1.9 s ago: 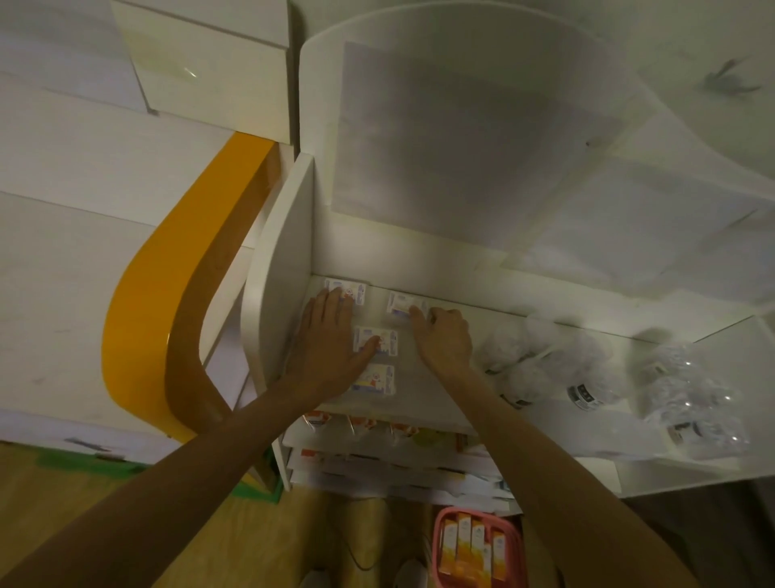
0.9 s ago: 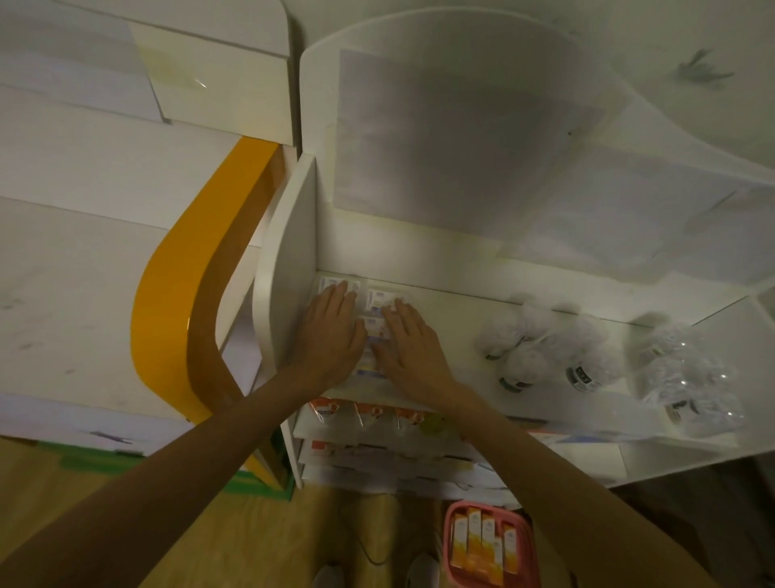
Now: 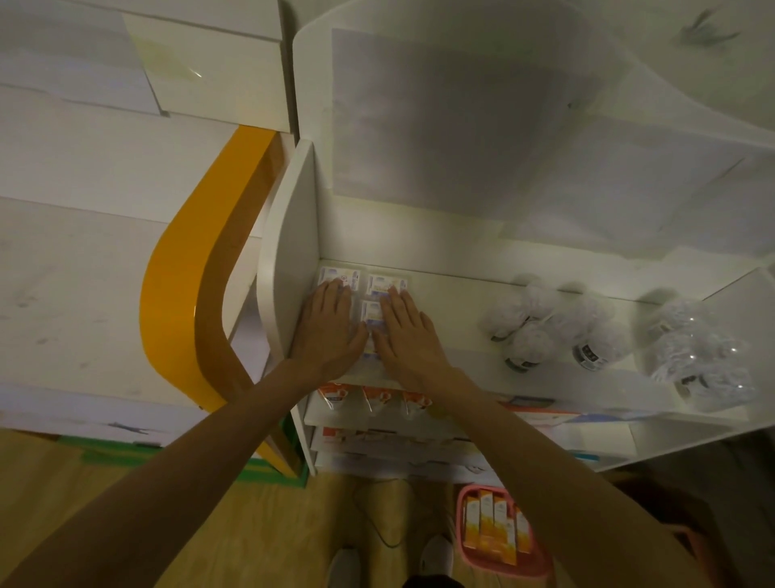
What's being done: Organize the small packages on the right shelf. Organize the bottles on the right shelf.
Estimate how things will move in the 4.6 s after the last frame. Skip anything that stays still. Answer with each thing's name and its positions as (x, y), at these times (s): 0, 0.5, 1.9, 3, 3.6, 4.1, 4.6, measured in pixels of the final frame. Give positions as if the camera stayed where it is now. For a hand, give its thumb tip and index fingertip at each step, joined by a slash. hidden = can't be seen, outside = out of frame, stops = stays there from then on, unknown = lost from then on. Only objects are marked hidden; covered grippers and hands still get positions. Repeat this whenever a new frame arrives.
clear bottle with black label: (529, 347) (529, 347) (529, 347) (529, 347) (529, 347) (519, 360) (510, 355)
clear bottle with black label: (562, 326) (562, 326) (562, 326) hidden hidden (560, 335) (559, 358)
left hand: (364, 320)/(346, 288) (341, 310)/(344, 280) (341, 310)/(345, 288) (515, 319)/(517, 291) (520, 314)/(510, 288) (542, 368)/(536, 333) (536, 361)/(518, 326)
right hand: (376, 328)/(387, 294) (380, 323)/(388, 291) (374, 329)/(383, 297) (533, 367)/(541, 326) (523, 375)/(529, 335) (556, 345)/(573, 316) (559, 372)/(558, 327)

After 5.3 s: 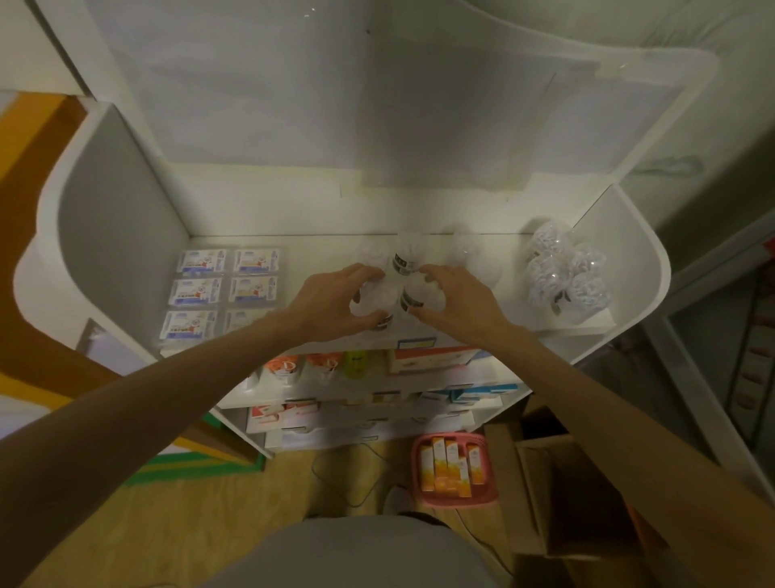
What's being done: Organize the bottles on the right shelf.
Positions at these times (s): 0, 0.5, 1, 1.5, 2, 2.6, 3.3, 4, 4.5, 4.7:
clear bottle with black label: (420, 296) (427, 315) (421, 309) stops
clear bottle with black label: (482, 272) (482, 272) (482, 272) (482, 272) (481, 278) (457, 302) (450, 305) stops
left hand: (387, 313)/(383, 272) (384, 312)/(381, 274) (389, 311)/(380, 272) (391, 315)/(381, 273) (378, 286)/(368, 257) (383, 266)/(366, 233) (380, 248)/(357, 230) (379, 251)/(375, 245) (377, 255)/(377, 250) (378, 255)/(377, 252)
right hand: (411, 307)/(421, 264) (422, 339)/(435, 296) (397, 328)/(431, 305) (396, 326)/(420, 304) (478, 295)/(502, 268) (455, 312)/(465, 274) (464, 250)/(471, 220) (418, 265)/(402, 236) (408, 269)/(396, 246) (408, 267)/(400, 244)

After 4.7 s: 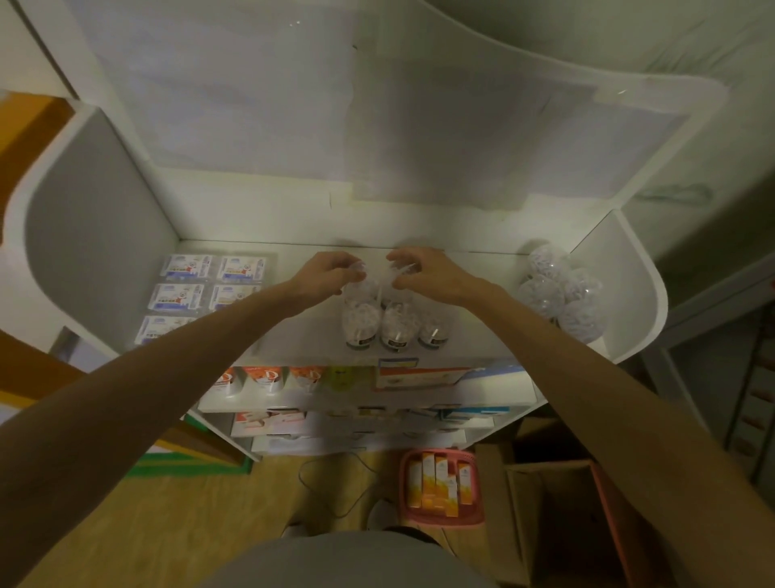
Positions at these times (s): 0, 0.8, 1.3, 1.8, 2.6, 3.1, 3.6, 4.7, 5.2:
clear bottle with black label: hidden (454, 275) (446, 287) (446, 293) (446, 302) (446, 302) hidden hidden hidden
clear round-topped bottle: (582, 319) (582, 319) (582, 319) (582, 319) (582, 319) (582, 319) (585, 324) (540, 325) (558, 329)
clear round-topped bottle: (541, 296) (541, 296) (541, 296) (541, 296) (541, 296) (541, 296) (544, 293) (523, 283) (511, 289)
left hand: (363, 270)/(364, 267) (415, 255)/(409, 246) (416, 267)/(405, 270) (409, 254)/(403, 254) (413, 277)/(396, 260) (502, 267)/(489, 240) (562, 309)/(551, 272) (531, 276)/(520, 251) (523, 275)/(509, 260)
right hand: (393, 285)/(388, 260) (443, 268)/(456, 247) (436, 264)/(448, 265) (440, 264)/(446, 276) (432, 279)/(436, 269) (576, 261)/(584, 245) (585, 311)/(609, 304) (548, 328)/(552, 295) (568, 327)/(577, 304)

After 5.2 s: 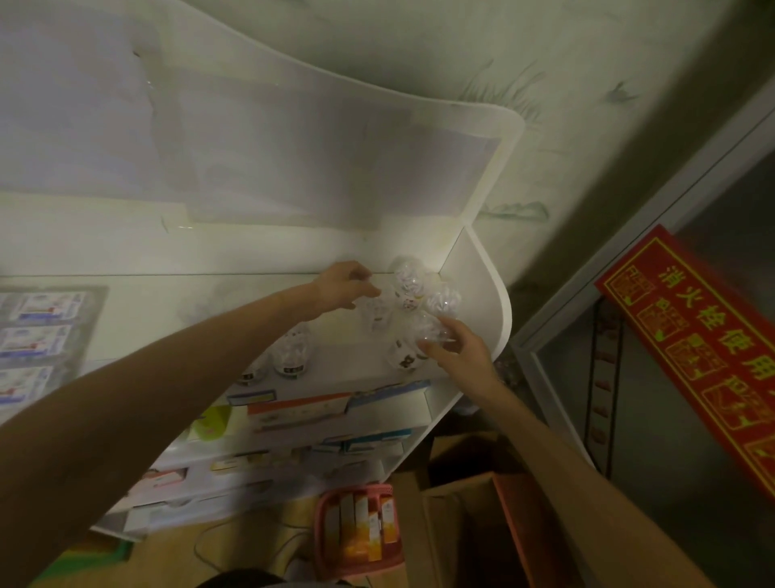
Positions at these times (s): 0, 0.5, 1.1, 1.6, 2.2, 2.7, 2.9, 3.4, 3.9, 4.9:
clear round-topped bottle: (415, 342) (410, 339) (441, 337) (437, 338) (437, 338) (439, 329) (440, 325) (451, 336) stops
clear round-topped bottle: (377, 307) (376, 310) (379, 307) (373, 305) (357, 296) (382, 304) (382, 307) (393, 303) (397, 297) (399, 299)
clear round-topped bottle: (409, 280) (409, 280) (409, 280) (411, 279) (406, 292) (403, 334) stops
left hand: (380, 291)/(371, 278) (376, 297)/(382, 280) (388, 299)/(381, 276) (382, 294)/(375, 268) (364, 280)/(351, 257) (390, 296)/(383, 275) (400, 290)/(387, 269) (423, 324)/(398, 273) (422, 325)/(398, 273) (427, 325)/(404, 262)
right hand: (420, 339)/(433, 316) (409, 342)/(428, 312) (438, 339)/(457, 307) (415, 289)/(430, 250) (392, 305)/(415, 258) (393, 350)/(408, 294) (420, 334)/(437, 292) (450, 347)/(458, 310) (442, 301)/(451, 274) (445, 283)/(460, 261)

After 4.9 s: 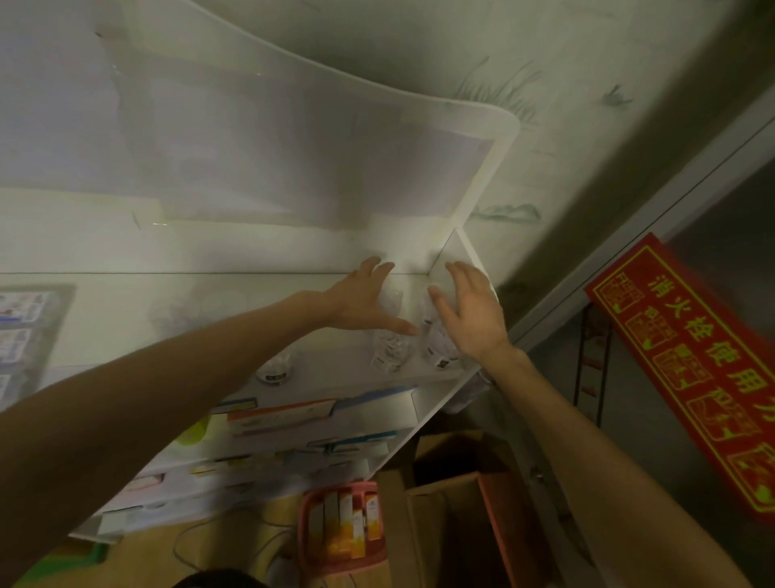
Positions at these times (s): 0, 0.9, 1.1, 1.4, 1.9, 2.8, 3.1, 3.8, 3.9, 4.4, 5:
clear round-topped bottle: (387, 303) (416, 306) (416, 304) (415, 308) (416, 306) (394, 313) stops
clear round-topped bottle: (392, 347) (419, 337) (415, 337) (415, 340) (417, 337) (407, 343) stops
left hand: (416, 333)/(393, 264) (420, 364)/(417, 276) (422, 362)/(417, 272) (420, 360)/(413, 280) (418, 361)/(415, 281) (365, 282)/(355, 247) (302, 267)/(295, 247) (188, 287)/(183, 287) (191, 289)/(186, 289) (199, 302)/(197, 289) (240, 325)/(237, 282)
right hand: (435, 288)/(451, 265) (436, 306)/(435, 284) (436, 306)/(438, 278) (437, 306)/(438, 285) (435, 303)/(441, 280) (409, 269)/(413, 249) (331, 265)/(339, 246) (217, 294)/(227, 280) (218, 297)/(227, 283) (219, 307)/(233, 285) (260, 311)/(280, 284)

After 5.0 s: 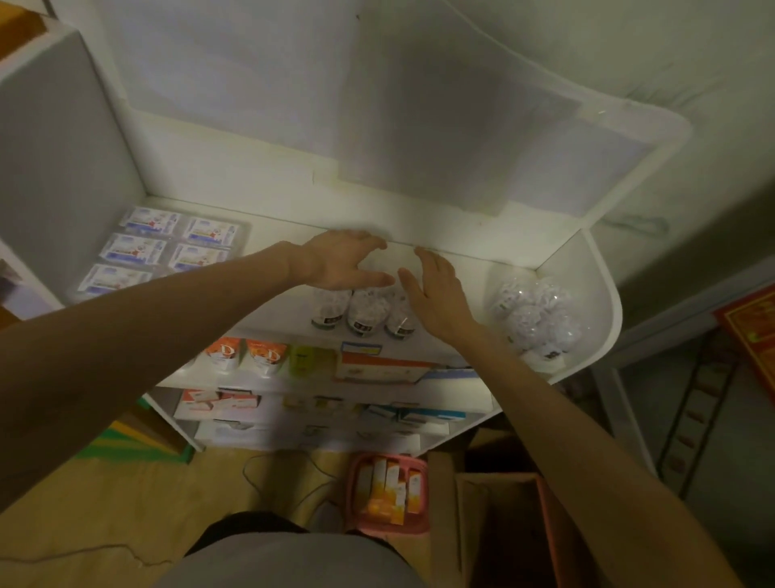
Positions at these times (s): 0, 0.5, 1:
left hand: (392, 279)/(384, 243) (387, 283)/(383, 249) (322, 237)/(315, 209)
right hand: (405, 271)/(418, 252) (401, 276)/(415, 256) (367, 240)/(389, 214)

